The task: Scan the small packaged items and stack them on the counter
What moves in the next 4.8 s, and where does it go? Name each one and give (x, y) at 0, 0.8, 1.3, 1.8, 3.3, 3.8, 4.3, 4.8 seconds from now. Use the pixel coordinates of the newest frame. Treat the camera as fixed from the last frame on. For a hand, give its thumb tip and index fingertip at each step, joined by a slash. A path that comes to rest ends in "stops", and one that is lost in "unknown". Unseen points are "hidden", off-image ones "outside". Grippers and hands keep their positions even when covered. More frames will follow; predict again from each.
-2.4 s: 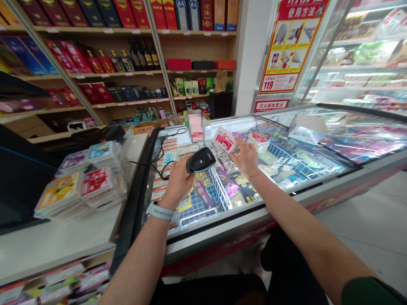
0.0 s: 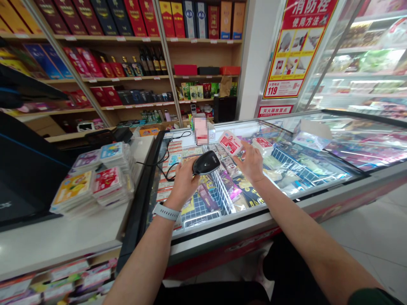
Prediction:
small red-labeled plastic pack: (230, 143) (227, 142) (190, 142) (129, 164) (101, 176) stops
right hand: (234, 154)/(239, 142) (227, 154)/(238, 142) (189, 156)/(203, 141) (122, 177)/(145, 162) (107, 183)/(120, 173) (110, 182)/(121, 172) (123, 176)/(132, 167) (176, 154)/(179, 149)

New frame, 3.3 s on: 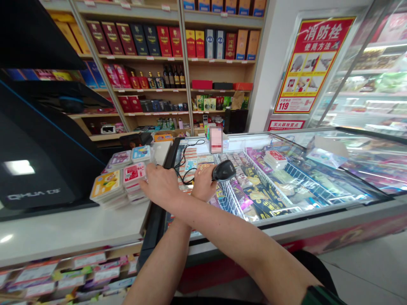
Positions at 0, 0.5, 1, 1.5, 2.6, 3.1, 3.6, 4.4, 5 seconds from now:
right hand: (139, 180)/(149, 173) (142, 180)/(151, 172) (154, 175)/(161, 168) (199, 159)/(201, 155) (249, 162)/(248, 162) (255, 164)/(253, 164) (266, 158)/(274, 151) (271, 164)/(278, 157) (267, 162)/(276, 158)

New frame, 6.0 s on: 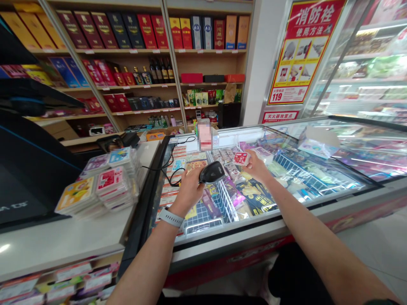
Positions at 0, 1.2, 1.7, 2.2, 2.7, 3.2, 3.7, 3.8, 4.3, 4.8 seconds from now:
right hand: (243, 167)/(244, 152) (240, 162)/(246, 161) (250, 156)/(252, 157) (246, 164)/(247, 164) (248, 160)/(247, 159) (247, 161)/(249, 162) (249, 159)/(250, 161) (248, 159)/(250, 160) (247, 155)/(250, 156) (245, 155)/(249, 157)

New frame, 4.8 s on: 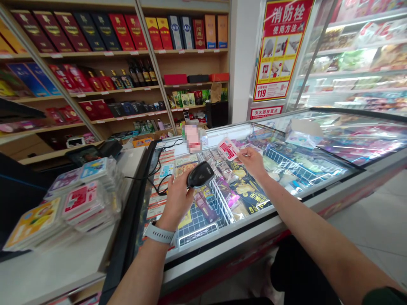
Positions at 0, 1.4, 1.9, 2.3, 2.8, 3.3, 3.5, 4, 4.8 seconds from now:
small red-labeled plastic pack: (229, 150) (221, 153) stops
right hand: (235, 153)/(239, 155) (228, 159)/(233, 158) (228, 159)/(233, 158) (229, 159)/(233, 158) (229, 159)/(233, 158) (229, 158)/(233, 158) (229, 159)/(233, 158) (230, 158)/(233, 158) (228, 155)/(236, 152)

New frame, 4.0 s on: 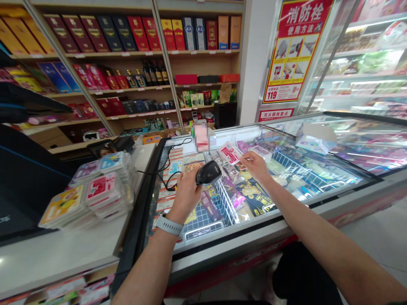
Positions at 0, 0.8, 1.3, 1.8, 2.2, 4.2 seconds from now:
small red-labeled plastic pack: (231, 154) (231, 153) (209, 141) (79, 187) (30, 210) (56, 202)
right hand: (239, 159)/(242, 159) (238, 156)/(245, 153) (215, 149)/(219, 144) (89, 197)/(69, 192) (35, 218)/(44, 215) (153, 169)/(153, 164)

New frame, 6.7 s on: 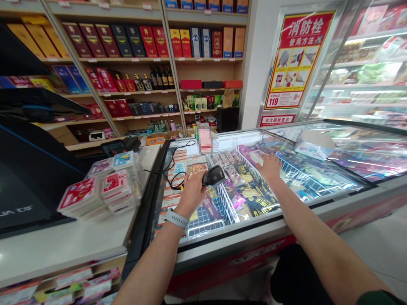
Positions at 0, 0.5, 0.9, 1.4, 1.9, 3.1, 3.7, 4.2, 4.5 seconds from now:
small purple-labeled plastic pack: (258, 157) (256, 156) (253, 152) (242, 163) (242, 164) hidden (242, 162) stops
right hand: (258, 162)/(263, 155) (261, 160)/(261, 155) (258, 157)/(258, 154) (248, 163)/(248, 160) (251, 166)/(247, 159) unknown

